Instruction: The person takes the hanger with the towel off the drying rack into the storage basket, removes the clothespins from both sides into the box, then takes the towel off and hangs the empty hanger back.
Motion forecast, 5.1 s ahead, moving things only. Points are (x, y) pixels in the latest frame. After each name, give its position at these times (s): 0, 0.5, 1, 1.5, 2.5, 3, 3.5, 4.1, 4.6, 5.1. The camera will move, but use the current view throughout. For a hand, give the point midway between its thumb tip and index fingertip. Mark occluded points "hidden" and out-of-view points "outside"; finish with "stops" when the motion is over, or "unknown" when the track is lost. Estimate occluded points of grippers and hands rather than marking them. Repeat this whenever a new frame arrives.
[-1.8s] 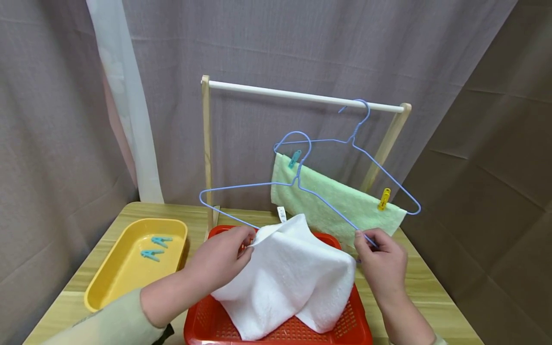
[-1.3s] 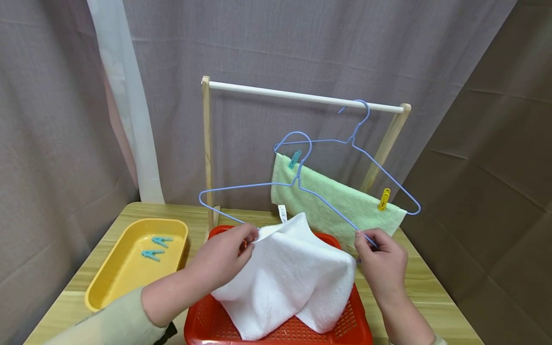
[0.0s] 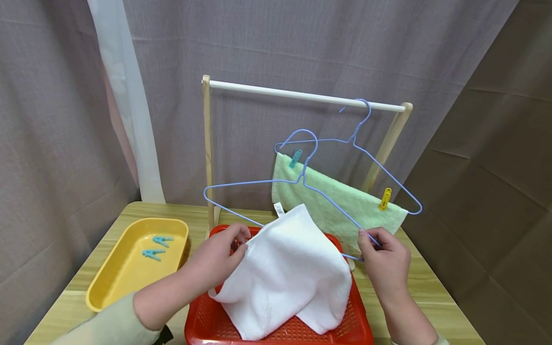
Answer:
white towel: (286, 273) (286, 276) (286, 275) (277, 293) (274, 296) stops
blue wire hanger: (303, 183) (300, 185) (299, 186) (299, 185) (306, 185) (309, 188) (314, 193) (317, 190) (327, 167) (321, 147)
left hand: (259, 242) (262, 243) (271, 243) (271, 244) (257, 260) (253, 280) (254, 282) (244, 257) (225, 213) (216, 184)
right hand: (369, 233) (367, 235) (367, 235) (366, 235) (371, 237) (372, 240) (379, 244) (385, 241) (393, 223) (385, 200)

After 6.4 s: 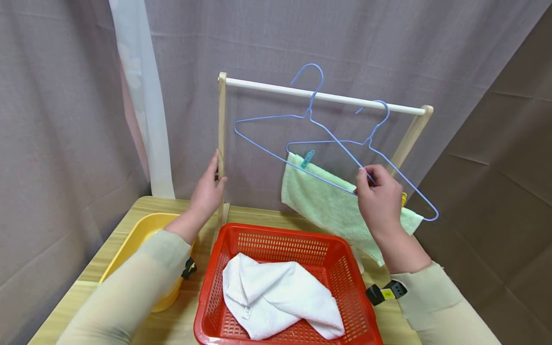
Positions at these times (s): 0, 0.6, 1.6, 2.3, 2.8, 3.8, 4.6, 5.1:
blue wire hanger: (309, 118) (306, 122) (291, 130) (286, 132) stops
right hand: (370, 171) (363, 175) (347, 179) (347, 180) (352, 180) (388, 188) (432, 188) (428, 190)

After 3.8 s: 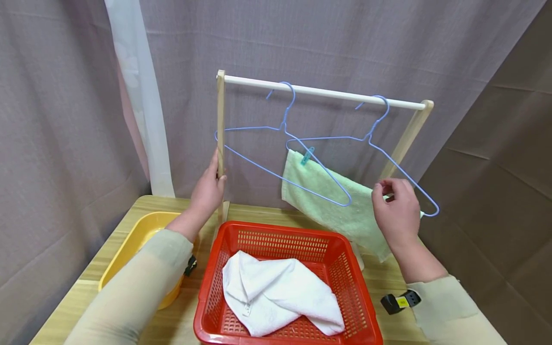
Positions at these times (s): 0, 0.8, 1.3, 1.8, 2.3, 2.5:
right hand: (388, 185) (433, 184) (429, 186) (421, 189) stops

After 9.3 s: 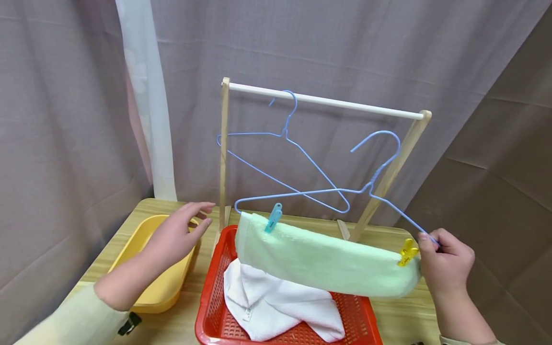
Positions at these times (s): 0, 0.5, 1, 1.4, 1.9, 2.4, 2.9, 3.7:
blue wire hanger: (368, 191) (352, 188) (341, 185) (333, 181) (327, 177) (320, 179) stops
light green towel: (325, 260) (312, 257) (307, 255) (301, 252) (296, 250) (294, 252) stops
teal clothespin: (273, 218) (261, 217) (255, 214) (246, 210) (239, 207) (235, 205) (234, 205) (231, 207)
yellow clothespin: (407, 252) (393, 247) (386, 245) (378, 241) (370, 238) (365, 238) stops
left hand: (224, 213) (218, 218) (225, 222) (235, 219) (240, 212) (243, 205) (245, 202) (245, 208)
right hand: (435, 241) (419, 236) (412, 233) (405, 229) (397, 227) (391, 228) stops

